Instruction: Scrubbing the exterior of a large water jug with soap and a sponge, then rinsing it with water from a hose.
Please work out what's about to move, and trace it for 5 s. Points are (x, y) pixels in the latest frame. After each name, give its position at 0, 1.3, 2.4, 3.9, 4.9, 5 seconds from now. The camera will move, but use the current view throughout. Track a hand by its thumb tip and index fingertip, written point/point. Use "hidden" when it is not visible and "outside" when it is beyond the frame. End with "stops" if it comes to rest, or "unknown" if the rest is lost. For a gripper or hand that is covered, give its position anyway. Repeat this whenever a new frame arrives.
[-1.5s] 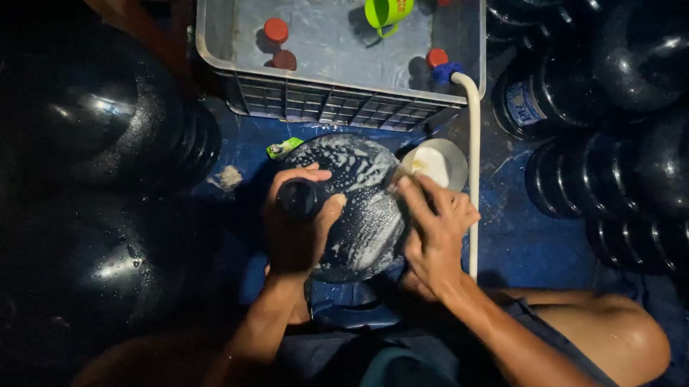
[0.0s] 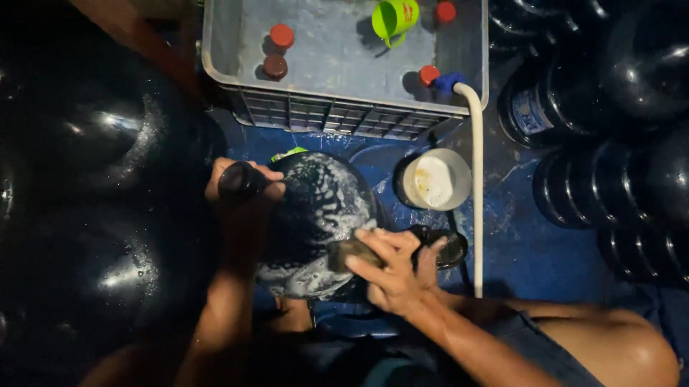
large soapy water jug with red label: (318, 224) (326, 219) (320, 219) (327, 241) (332, 239) (328, 229)
brownish scrubbing sponge: (351, 255) (340, 239) (346, 285) (363, 190) (346, 205) (359, 207)
left hand: (289, 177)/(259, 179) (313, 194)/(294, 176) (281, 194)/(264, 179) (318, 240)/(317, 209) (333, 222)/(317, 194) (310, 190)/(288, 174)
right hand: (374, 276)/(346, 263) (372, 251)/(331, 233) (350, 302)/(355, 271) (395, 226)/(360, 187) (382, 247)/(343, 203) (390, 239)/(360, 207)

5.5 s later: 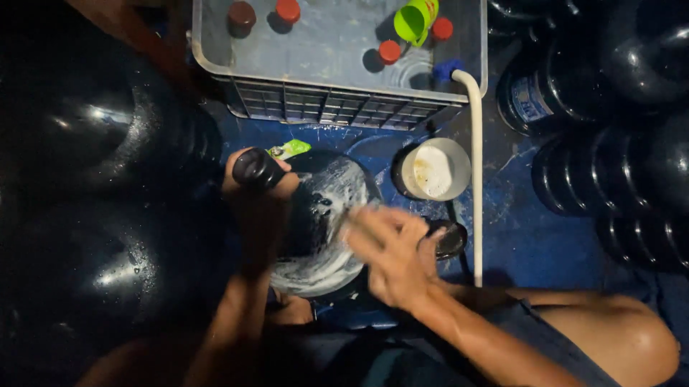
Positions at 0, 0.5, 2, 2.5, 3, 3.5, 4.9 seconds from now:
large soapy water jug with red label: (318, 223) (319, 224) (314, 223) (316, 222) (321, 223) (325, 231) (341, 244)
brownish scrubbing sponge: (351, 226) (348, 201) (384, 211) (340, 240) (371, 225) (341, 209) (344, 180)
left hand: (299, 179)/(289, 177) (282, 173)/(276, 172) (288, 189)/(266, 166) (252, 201)/(272, 178) (241, 179)/(275, 183) (303, 226)/(303, 193) (345, 224)/(327, 208)
right hand: (380, 253)/(360, 234) (386, 215)/(345, 205) (396, 238)/(391, 207) (367, 266)/(337, 244) (402, 250)/(370, 234) (391, 240)/(334, 216) (373, 209)/(344, 172)

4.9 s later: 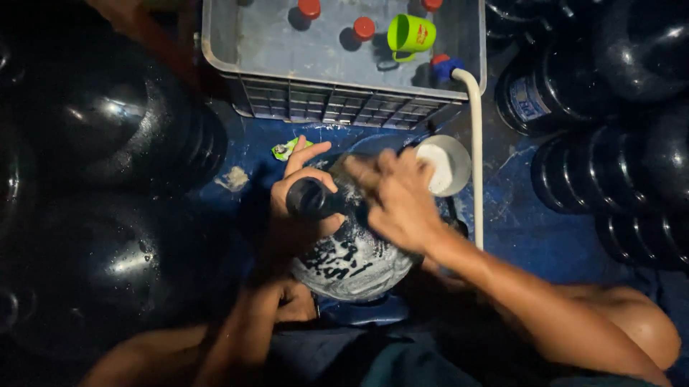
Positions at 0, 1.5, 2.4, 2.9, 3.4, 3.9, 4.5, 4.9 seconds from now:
large soapy water jug with red label: (347, 228) (323, 220) (318, 216) (328, 213) (325, 206) (317, 210) (319, 202) (323, 210)
brownish scrubbing sponge: (349, 170) (364, 231) (357, 195) (430, 166) (416, 160) (363, 170) (367, 219) (385, 183)
left hand: (351, 209)/(334, 194) (274, 167)/(263, 161) (276, 161)/(263, 161) (281, 161)/(253, 152) (279, 157)/(253, 152) (276, 165)/(251, 164) (268, 181)/(254, 160) (286, 195)/(269, 165)
right hand: (376, 198)/(348, 162) (390, 247)/(361, 235) (385, 219)/(353, 197) (429, 181)/(434, 159) (427, 172)/(422, 150) (371, 196)/(367, 165) (384, 238)/(370, 216) (402, 205)/(392, 178)

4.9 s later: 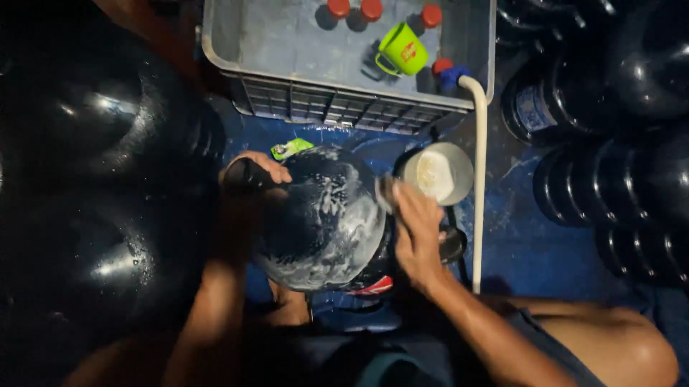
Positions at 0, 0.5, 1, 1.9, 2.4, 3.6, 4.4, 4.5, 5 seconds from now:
large soapy water jug with red label: (321, 218) (322, 228) (323, 229) (325, 223) (325, 220) (328, 219) (334, 232) (333, 233) (347, 238)
brownish scrubbing sponge: (385, 193) (350, 224) (383, 195) (326, 278) (350, 239) (395, 188) (339, 264) (354, 219) (335, 156)
left hand: (284, 200)/(267, 170) (258, 193)/(284, 177) (232, 185)/(275, 177) (299, 196)/(282, 171) (305, 192)/(284, 171) (309, 199)/(288, 172) (323, 217)/(311, 194) (323, 218)/(315, 198) (342, 211)/(325, 189)
right hand: (402, 217)/(393, 189) (389, 238)/(351, 227) (408, 218)/(387, 197) (372, 293)/(325, 283) (381, 274)/(348, 248) (413, 221)/(398, 192) (398, 275)/(336, 261) (403, 245)/(354, 221) (345, 194)/(343, 186)

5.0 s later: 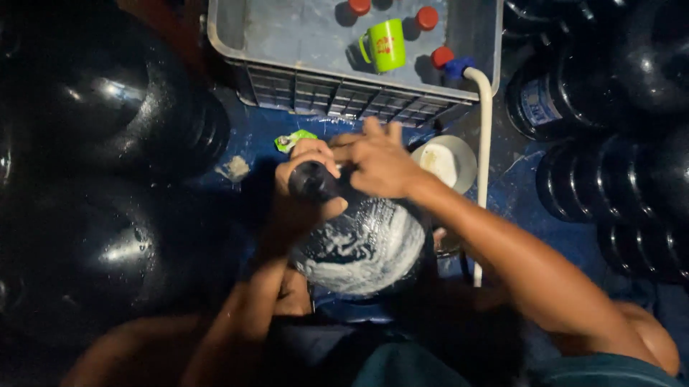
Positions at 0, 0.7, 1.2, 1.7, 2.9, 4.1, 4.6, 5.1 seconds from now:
large soapy water jug with red label: (355, 226) (334, 208) (328, 211) (334, 217) (334, 225) (322, 229) (329, 230) (332, 230)
brownish scrubbing sponge: (343, 145) (355, 250) (394, 182) (376, 233) (357, 156) (363, 203) (374, 212) (438, 166)
left hand: (351, 199)/(334, 177) (289, 170)/(295, 166) (253, 174)/(279, 163) (272, 193)/(283, 173) (313, 218)/(303, 196) (291, 210)/(288, 196) (260, 197)/(259, 180) (261, 194)/(229, 203)
right hand: (353, 183)/(350, 176) (398, 264)/(359, 255) (407, 212)/(401, 184) (406, 251)/(377, 239) (376, 163)/(347, 149) (390, 237)/(373, 206) (384, 254)/(386, 203) (436, 183)/(444, 161)

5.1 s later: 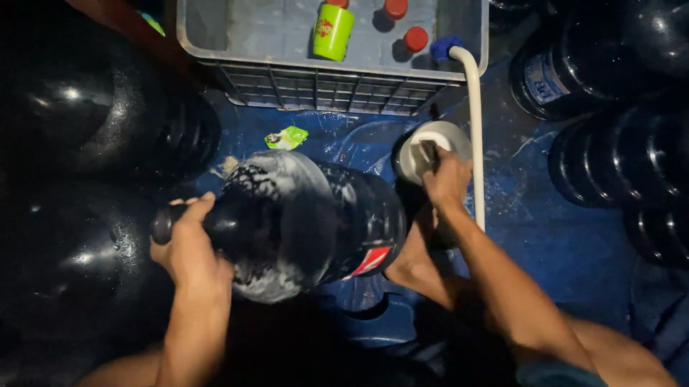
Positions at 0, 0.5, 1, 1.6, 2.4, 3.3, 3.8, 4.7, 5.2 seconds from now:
large soapy water jug with red label: (298, 224) (300, 208) (283, 207) (280, 206) (288, 202) (283, 212) (279, 203) (286, 197) (282, 197)
brownish scrubbing sponge: (428, 155) (424, 153) (347, 187) (374, 206) (344, 211) (351, 185) (366, 222) (361, 234) (330, 227)
left hand: (219, 190)/(188, 200) (227, 198)/(200, 198) (215, 192)/(190, 199) (205, 195)/(185, 201) (208, 182)/(174, 195) (206, 198)/(184, 201) (202, 183)/(175, 196) (202, 180)/(176, 187) (192, 180)/(171, 191)
right hand: (428, 173)/(435, 149) (419, 162)/(423, 146) (353, 214)/(351, 180) (365, 224)/(380, 198) (340, 236)/(348, 201) (357, 211)/(353, 180) (357, 243)/(368, 218) (354, 256)/(364, 229) (318, 250)/(337, 219)

